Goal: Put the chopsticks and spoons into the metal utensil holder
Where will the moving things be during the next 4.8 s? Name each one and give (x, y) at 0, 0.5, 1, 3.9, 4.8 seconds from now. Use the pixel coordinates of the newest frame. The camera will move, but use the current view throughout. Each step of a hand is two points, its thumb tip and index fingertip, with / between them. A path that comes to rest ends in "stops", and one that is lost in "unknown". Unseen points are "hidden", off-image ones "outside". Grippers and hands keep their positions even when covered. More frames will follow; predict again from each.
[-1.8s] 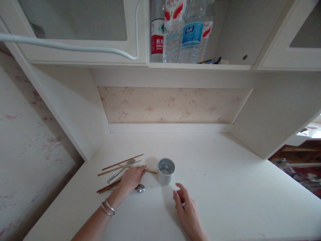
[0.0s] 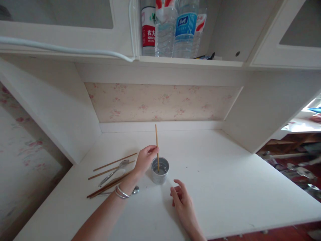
wooden chopstick: (157, 149) (159, 153) (158, 154) hidden (164, 158)
wooden chopstick: (116, 161) (116, 161) (116, 161) (158, 137) (166, 155)
left hand: (159, 148)/(159, 148) (160, 154)/(160, 154) (159, 156)/(159, 156) (162, 180)/(160, 163) (165, 182)/(161, 163)
right hand: (173, 188)/(173, 182) (172, 188)/(172, 182) (172, 188)/(173, 182) (152, 145)/(160, 137) (166, 151)/(164, 153)

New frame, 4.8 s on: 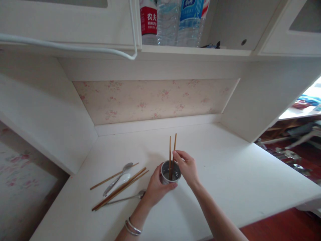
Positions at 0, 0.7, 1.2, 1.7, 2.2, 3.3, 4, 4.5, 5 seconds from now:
wooden chopstick: (115, 176) (115, 176) (115, 176) (115, 176) (117, 175) (120, 173) (134, 150) (171, 147) (177, 154)
left hand: (177, 184)/(169, 163) (177, 185)/(169, 163) (178, 184)/(170, 163) (145, 174)/(148, 169) (121, 172)/(120, 174) (124, 170)/(122, 174) (136, 149)/(137, 149) (166, 147)/(167, 149) (176, 167)/(172, 159)
right hand: (174, 151)/(172, 154) (171, 154)/(169, 158) (170, 184)/(174, 159) (168, 183)/(171, 164) stops

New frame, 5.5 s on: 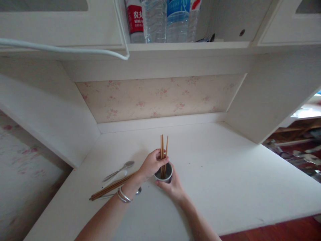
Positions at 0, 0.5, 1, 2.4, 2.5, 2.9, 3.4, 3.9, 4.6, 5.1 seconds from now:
wooden chopstick: (118, 182) (118, 182) (118, 182) (118, 182) (118, 182) (119, 183) (126, 175) (163, 140) (167, 155) (165, 157)
left hand: (170, 158)/(167, 153) (166, 155)/(165, 154) (165, 157)/(164, 157) (167, 186)/(160, 163) (168, 188)/(160, 163) (168, 185)/(160, 160) unknown
right hand: (157, 182)/(163, 161) (157, 182)/(162, 162) (157, 181)/(162, 161) (113, 191)/(114, 190) (115, 190)/(118, 189) (125, 181)/(126, 180) (126, 176)/(128, 175) (160, 135)/(165, 128) (165, 146)/(164, 148) (162, 149)/(160, 153)

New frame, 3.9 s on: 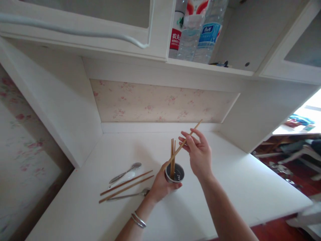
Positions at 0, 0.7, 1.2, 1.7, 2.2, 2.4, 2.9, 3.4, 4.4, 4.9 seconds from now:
wooden chopstick: (185, 142) (181, 157) (177, 159) (175, 158) (175, 157) (176, 158) hidden hidden hidden hidden
dark wooden chopstick: (127, 182) (127, 182) (127, 182) (127, 182) (127, 182) (127, 182) (127, 182) (128, 181) (153, 147) (167, 154)
left hand: (183, 185)/(174, 163) (183, 183)/(175, 162) (183, 183)/(174, 161) (183, 184)/(174, 161) (182, 184)/(175, 162) (183, 186)/(176, 162) (163, 182)/(162, 171) (131, 181)/(132, 183) (159, 139)/(158, 137) (173, 149)/(172, 149)
right hand: (187, 137)/(188, 131) (181, 148)/(178, 150) (177, 151)/(173, 155) (175, 151)/(171, 154) (179, 163)/(174, 155) (179, 179)/(175, 158) (174, 184)/(173, 165) (175, 183)/(173, 164) (176, 181)/(172, 163) (179, 181)/(172, 162)

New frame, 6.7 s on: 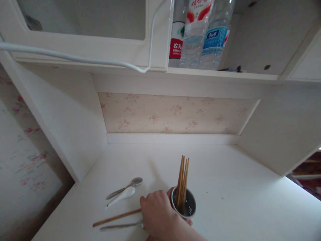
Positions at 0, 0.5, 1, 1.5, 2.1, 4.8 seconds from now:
metal utensil holder: hidden hidden (182, 204) (183, 203) (182, 203) (178, 185)
wooden chopstick: (124, 215) (128, 198) (188, 189) (196, 178) (188, 181) hidden
short metal spoon: (125, 188) (125, 188) (125, 188) (125, 188) (125, 188) (168, 173)
right hand: (136, 212)/(138, 211) (145, 198)/(141, 193) (192, 166)/(192, 156) (197, 166)/(194, 161) (189, 191)/(188, 175) (172, 192)/(177, 173)

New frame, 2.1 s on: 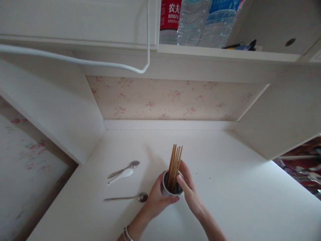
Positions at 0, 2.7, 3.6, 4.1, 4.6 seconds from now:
metal utensil holder: (172, 185) (170, 169) (171, 170) (173, 172) hidden
short metal spoon: (124, 169) (161, 159) (164, 162) (166, 162) hidden
long-handled metal spoon: (127, 198) (127, 198) (124, 196) (123, 187) (159, 160)
left hand: (180, 199)/(172, 171) (167, 162)/(164, 156) (177, 181)/(168, 162) (178, 182)/(170, 162) unknown
right hand: (178, 175)/(180, 161) (164, 175)/(170, 159) (130, 204)/(135, 200) (132, 189)/(131, 188) (167, 158)/(165, 157)

